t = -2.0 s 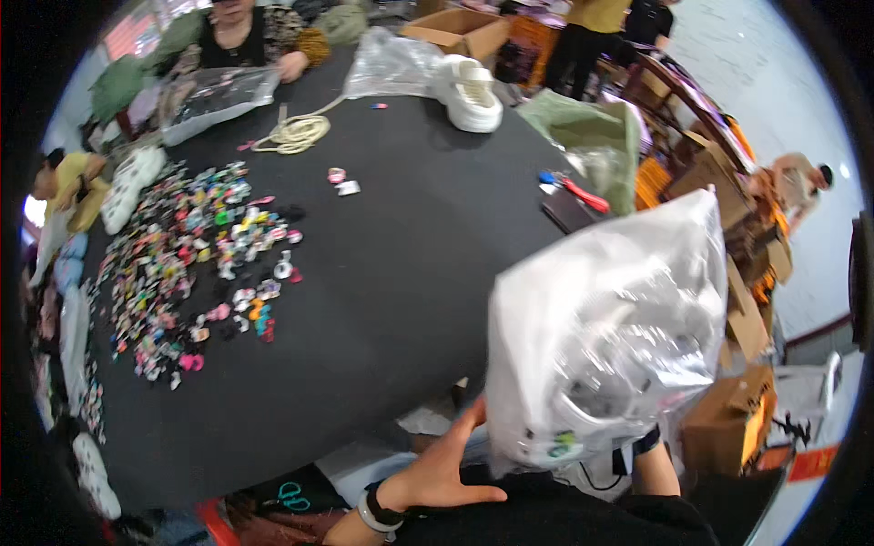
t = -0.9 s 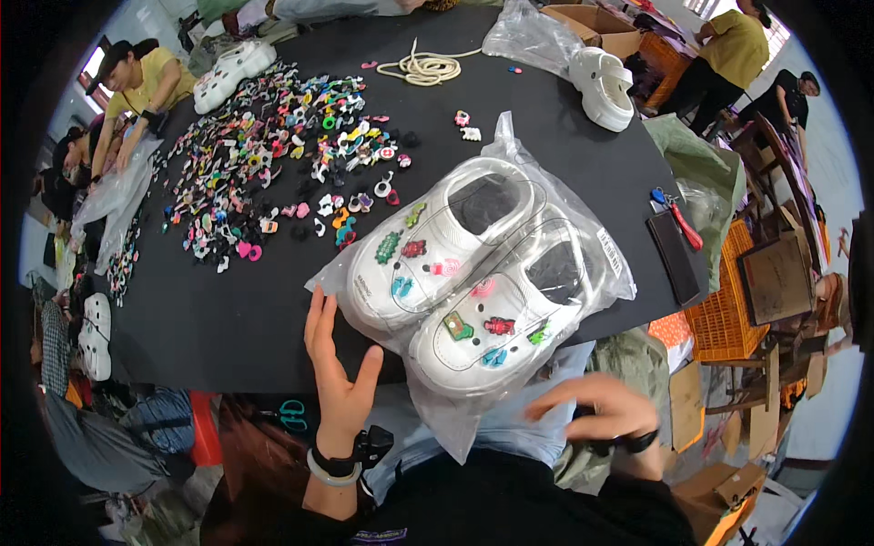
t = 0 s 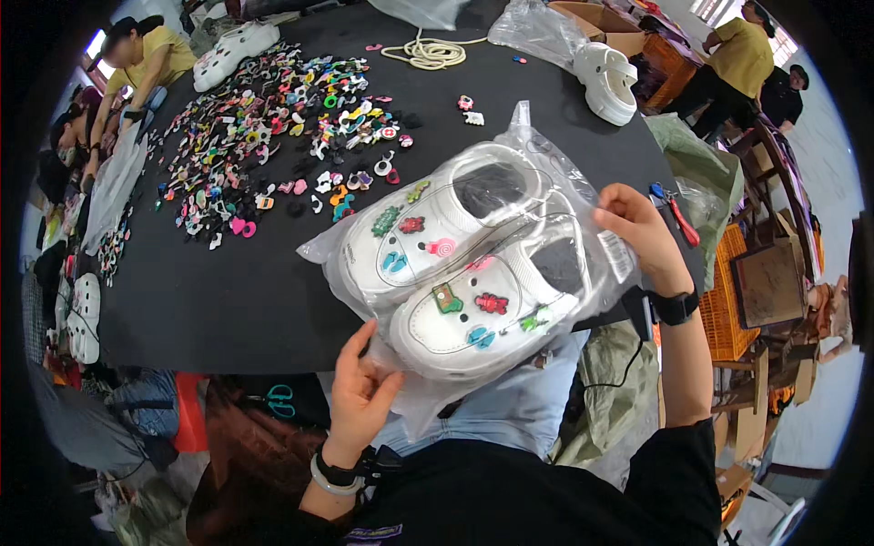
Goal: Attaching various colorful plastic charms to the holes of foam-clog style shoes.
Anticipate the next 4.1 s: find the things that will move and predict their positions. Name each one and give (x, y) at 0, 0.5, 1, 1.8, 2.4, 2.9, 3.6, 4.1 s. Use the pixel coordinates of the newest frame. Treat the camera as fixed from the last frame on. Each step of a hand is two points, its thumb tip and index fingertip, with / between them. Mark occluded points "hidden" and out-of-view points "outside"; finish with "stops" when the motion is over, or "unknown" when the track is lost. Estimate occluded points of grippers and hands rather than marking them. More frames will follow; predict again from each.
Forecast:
clear plastic shoe bag with barcode: (471, 262) (459, 296) (479, 255) (465, 252) (466, 254) (469, 259) (467, 260) (474, 261)
white clog with charms: (492, 303) (455, 347) (448, 280) (428, 257) stops
white clog with charms: (437, 225) (443, 245) (509, 209) (513, 211) (513, 211) (513, 211) (513, 211) (507, 219)
left hand: (399, 378)/(366, 320) (324, 358)/(310, 320) (337, 195)/(355, 163) (407, 419)/(414, 423) (420, 421)/(422, 426) (442, 450)/(442, 453) (438, 454)/(438, 454) (388, 437)/(382, 440)
right hand: (597, 214)/(598, 209) (608, 329)/(614, 307) (550, 401)/(539, 410) (585, 355)/(600, 317) (634, 306)/(631, 305) (530, 410)/(528, 408) (453, 452)/(446, 447) (631, 332)/(632, 350)

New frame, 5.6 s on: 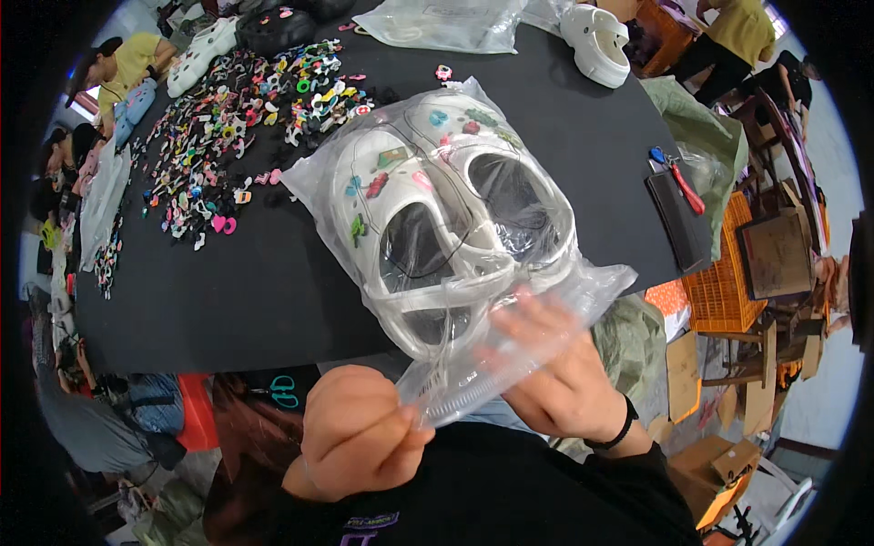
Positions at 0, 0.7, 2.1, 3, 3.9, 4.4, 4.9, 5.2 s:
clear plastic shoe bag with barcode: (444, 239) (497, 298) (357, 290) (304, 317) (418, 198) (436, 205) (444, 209) (446, 221)
white clog with charms: (399, 235) (452, 332) (413, 433) (411, 415) (448, 275) (453, 280) (451, 278) (420, 292)
white clog with charms: (494, 184) (524, 236) (462, 270) (420, 290) (525, 193) (532, 224) (532, 220) (523, 266)
left hand: (437, 420)/(415, 414) (314, 293)/(286, 261) (307, 271)/(332, 253) (320, 276)/(351, 254) (376, 283)/(383, 254) (361, 269)/(375, 248) (337, 254)/(358, 245) (320, 246)/(338, 226)
right hand: (498, 391)/(478, 361) (551, 311)/(599, 328) (541, 412)/(580, 401) (572, 363)/(589, 358) (543, 313)/(563, 297) (578, 351)/(614, 312) (576, 322)/(572, 285) (543, 382)/(569, 326)

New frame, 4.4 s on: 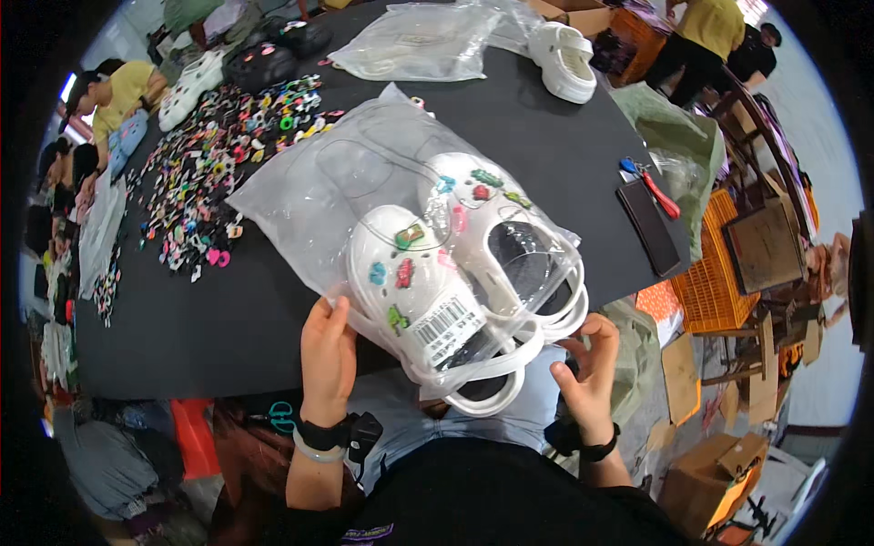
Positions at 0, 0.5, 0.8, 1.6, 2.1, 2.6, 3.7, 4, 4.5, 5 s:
clear plastic shoe bag with barcode: (410, 232) (417, 235) (420, 246) (406, 232) (406, 235) (416, 251) (369, 39) (370, 94) (367, 59) (405, 55)
white clog with charms: (430, 303) (427, 300) (399, 315) (385, 296) (387, 315) (425, 406) (493, 375) (495, 373) (483, 283) (402, 328)
white clog with charms: (503, 243) (500, 240) (494, 285) (476, 251) (475, 260) (497, 298) (520, 205) (513, 200) (542, 168) (500, 192)
left hand: (340, 297)/(352, 277) (317, 284)/(336, 275) (300, 278)/(317, 258) (291, 256)/(310, 242) (305, 250)/(330, 235) (276, 214)/(306, 203) (275, 47)/(311, 42) (301, 92)/(318, 106) (333, 70)/(341, 61) (262, 209)/(262, 181)
right hand: (552, 362)/(587, 321) (549, 335)/(545, 299) (522, 394)/(547, 339) (497, 370)/(500, 341) (498, 385)/(489, 386) (547, 451)/(557, 469) (532, 307)/(555, 296) (546, 295)/(537, 282) (615, 228)/(603, 209) (499, 277)/(504, 268)

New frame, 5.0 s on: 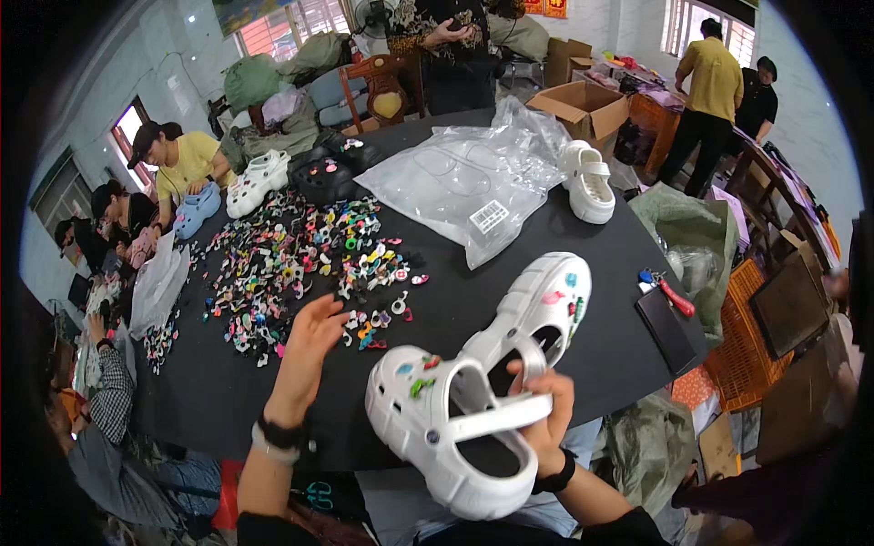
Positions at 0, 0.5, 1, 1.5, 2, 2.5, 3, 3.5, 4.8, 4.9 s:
clear plastic shoe bag with barcode: (457, 191) (457, 191) (457, 191) (457, 191) (434, 183) (451, 154) (449, 160) (360, 167) (259, 337) (259, 347)
white clog with charms: (451, 430) (387, 407) (385, 408) (386, 402) (375, 416) stops
white clog with charms: (533, 321) (500, 330) (500, 368) (478, 385) stops
clear plastic shoe bag: (478, 139) hidden hidden hidden hidden (409, 192) (426, 193) (346, 191) (273, 357) (275, 359)
left hand: (338, 325)/(336, 299) (422, 472)/(398, 430) (369, 455)/(368, 448) (387, 457)/(352, 413) (349, 467)/(314, 434) (327, 484)/(288, 459) (332, 477)/(293, 452) (262, 440)/(253, 408) (227, 452)/(229, 410) (215, 432)/(228, 399)
right hand: (528, 393)/(532, 386) (464, 428)/(451, 398) (484, 384)/(474, 364) (523, 220)/(523, 204) (509, 167)/(509, 170) (477, 194)/(491, 197) (476, 205)/(487, 198) (340, 181)/(339, 158) (256, 350)/(268, 326) (275, 378)/(277, 344)

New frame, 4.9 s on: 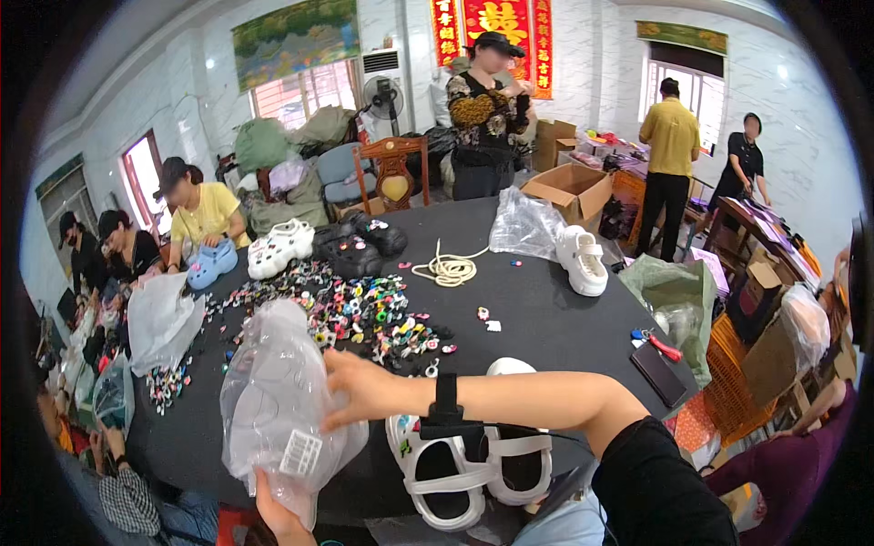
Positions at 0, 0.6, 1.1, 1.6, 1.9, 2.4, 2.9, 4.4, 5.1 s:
clear plastic shoe bag with barcode: (284, 403) (305, 347) (295, 363) hidden hidden hidden (204, 402) stops
clear plastic shoe bag: (300, 416) (304, 360) (319, 377) hidden hidden hidden (191, 427) stops
left hand: (249, 477)/(263, 446) (236, 415)/(237, 403) (236, 451)/(248, 452) (233, 328)/(231, 334) (289, 289)/(283, 290) (255, 341)/(245, 334) (169, 448)/(164, 440) (341, 545)/outside outside
right hand: (327, 427)/(328, 397) (352, 356)/(351, 358) (323, 454)/(317, 447) (414, 473)/(398, 451) (543, 466)/(523, 445) (588, 475)/(573, 458) (547, 517)/(542, 487) (500, 543)/(489, 536) outside/(493, 542)

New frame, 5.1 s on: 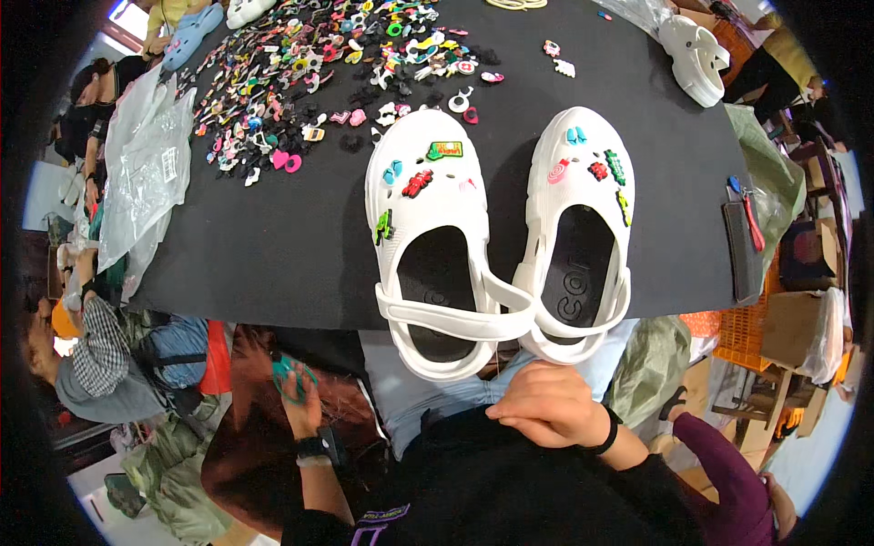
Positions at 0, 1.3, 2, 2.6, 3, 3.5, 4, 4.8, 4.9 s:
teal-handled scissors: (291, 375) (393, 431) (273, 362) (253, 366) (296, 335) (297, 346) stops
left hand: (281, 376)/(285, 366) (391, 443)/(377, 410) (291, 355)/(292, 363) (273, 356)/(274, 366) (323, 323)/(310, 331) (322, 339)/(316, 337) (335, 390)/(342, 382) (220, 392)/(210, 373) (225, 388)/(212, 366)
right hand: (498, 420)/(493, 412) (498, 445)/(486, 438) (469, 395)/(463, 389) (401, 438)/(392, 435) (407, 437)/(399, 434) (410, 431)/(405, 427) (416, 418)/(396, 400) (530, 476)/(490, 459) (544, 477)/(506, 461)

